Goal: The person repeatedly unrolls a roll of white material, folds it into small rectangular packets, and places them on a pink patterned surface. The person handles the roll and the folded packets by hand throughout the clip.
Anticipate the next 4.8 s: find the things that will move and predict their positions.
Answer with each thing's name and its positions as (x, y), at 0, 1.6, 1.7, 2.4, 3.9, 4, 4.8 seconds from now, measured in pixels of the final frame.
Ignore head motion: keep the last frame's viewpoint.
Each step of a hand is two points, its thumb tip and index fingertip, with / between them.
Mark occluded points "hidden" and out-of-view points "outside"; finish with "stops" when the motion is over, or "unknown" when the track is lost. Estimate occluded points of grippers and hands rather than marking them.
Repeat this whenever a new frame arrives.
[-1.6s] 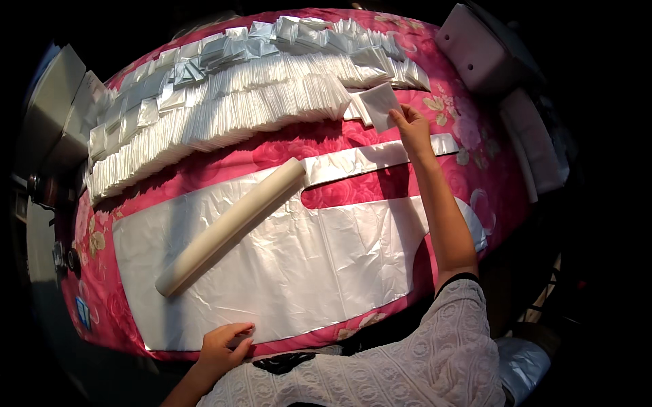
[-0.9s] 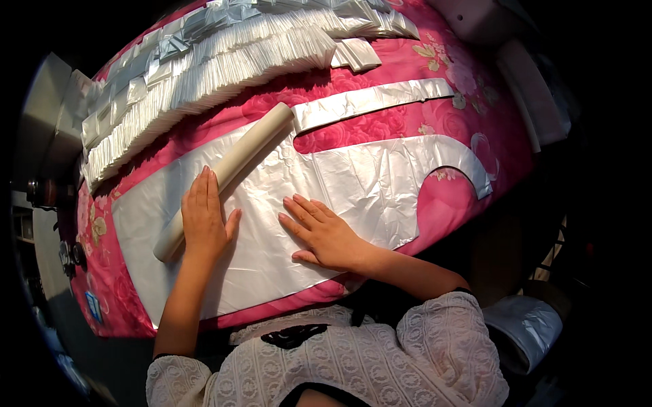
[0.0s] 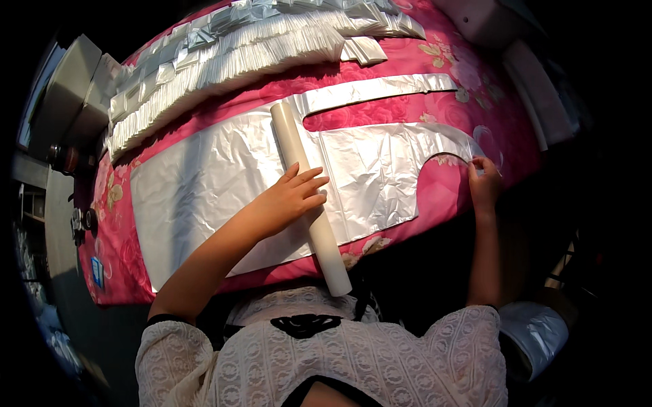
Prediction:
cream plastic tube: (310, 198) (316, 200) (315, 200) (310, 200) (316, 201) (315, 203) (201, 235)
thin white plastic apron: (280, 188) (268, 184) (268, 184) (275, 181) (283, 190) (282, 192) (186, 234)
left hand: (303, 203)/(324, 196) (305, 222)/(296, 187) (305, 222)/(296, 187) (303, 226)/(297, 191) (255, 121)/(276, 133) (249, 119)/(263, 128) (160, 292)/(158, 277)
right hand: (471, 162)/(475, 160) (330, 284)/(343, 281) (329, 284)/(343, 282) (362, 79)/(353, 78) (329, 226)/(319, 193) (327, 228)/(315, 195) (196, 235)/(173, 216)

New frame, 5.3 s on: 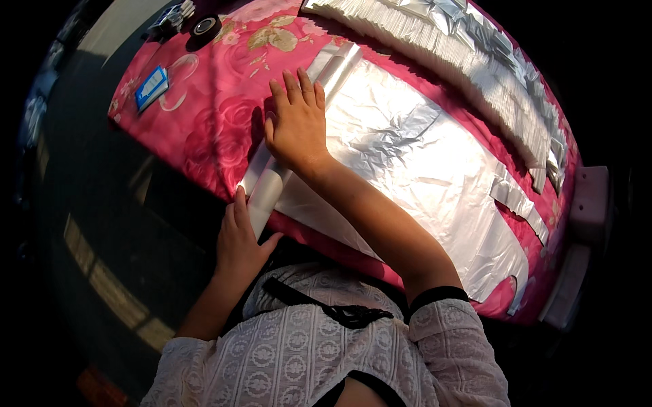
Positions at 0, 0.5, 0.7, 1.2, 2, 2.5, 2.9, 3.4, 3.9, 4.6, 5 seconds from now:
cream plastic tube: (288, 142) (327, 168) (359, 178) (368, 213) (343, 232) (316, 260) (396, 224) (397, 225) (441, 213) (418, 193) (428, 142)
thin white plastic apron: (290, 137) (336, 157) (375, 168) (390, 209) (384, 223) (447, 209) (421, 200) (434, 195) (406, 197) (410, 205) (405, 201)
left hand: (274, 234)/(244, 188) (288, 264)/(316, 233) (320, 288)/(339, 253) (329, 260)/(330, 255) (314, 285)/(318, 264) (259, 287)/(271, 266) (385, 239)/(405, 217) (356, 284)/(386, 249) (368, 297)/(390, 254) (366, 293)/(391, 268) (366, 284)/(390, 275)
right hand: (270, 116)/(278, 82) (347, 104)/(335, 102) (391, 130)/(384, 115) (440, 174)/(430, 159) (444, 189)/(443, 196) (506, 193)/(502, 193) (472, 168)/(469, 173) (480, 162)/(481, 158) (456, 232)/(465, 215) (437, 200)/(436, 184) (446, 160)/(451, 138)

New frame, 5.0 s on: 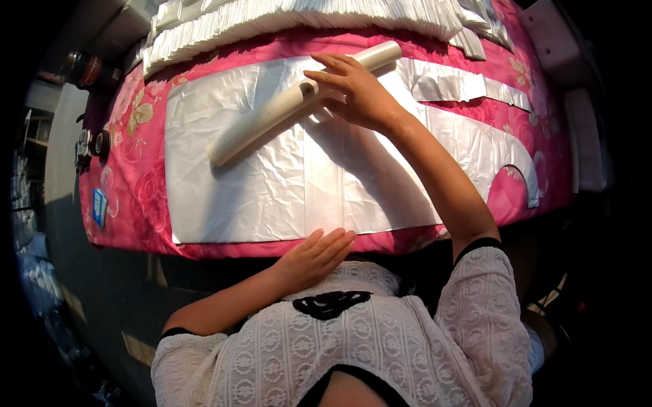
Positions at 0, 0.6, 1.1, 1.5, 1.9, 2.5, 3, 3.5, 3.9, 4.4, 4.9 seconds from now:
thin white plastic apron: (324, 163) (333, 190) (333, 197) (331, 149) (330, 148) (329, 148) (331, 193) (321, 170) (325, 164) (326, 163) (330, 157)
left hand: (331, 262)/(349, 243) (319, 259)/(334, 242) (323, 218)/(323, 184) (325, 206)/(321, 163) (342, 219)/(328, 169) (315, 189)/(328, 164) (313, 226)/(326, 208) (309, 180)/(289, 146) (314, 185)/(316, 147) (351, 204)/(325, 141) (314, 228)/(305, 195)
right hand: (329, 99)/(310, 77) (353, 221)/(329, 201) (352, 199)/(342, 188) (344, 166)/(351, 177) (346, 176)/(352, 163) (355, 171)/(337, 146) (355, 211)/(343, 203) (342, 169)/(350, 177) (343, 164)/(351, 179) (343, 170)/(354, 176) (326, 167)/(323, 145)

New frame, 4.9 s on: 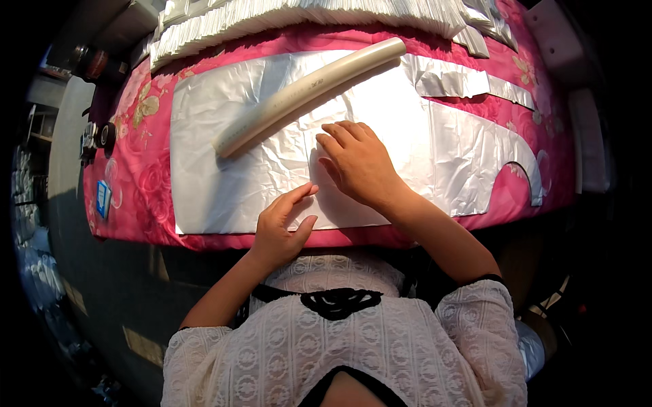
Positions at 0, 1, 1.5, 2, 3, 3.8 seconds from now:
cream plastic tube: (305, 90) (305, 90) (305, 90) (305, 90) (308, 88) (316, 106)
thin white plastic apron: (332, 151) (479, 55) (486, 50) stops
thin white plastic apron: (304, 146) (304, 146) (304, 146) (413, 133) (418, 132) (412, 142)
left hand: (316, 221)/(307, 188) (312, 234)/(314, 222) (306, 226)/(311, 216) (297, 176)/(303, 164) (289, 126)/(284, 82) (281, 136)/(291, 101)
right hand: (329, 161)/(326, 139) (489, 64)/(486, 62) (463, 83)/(456, 51) (479, 95)/(480, 79) (489, 80)/(492, 89) (538, 108)/(542, 110)

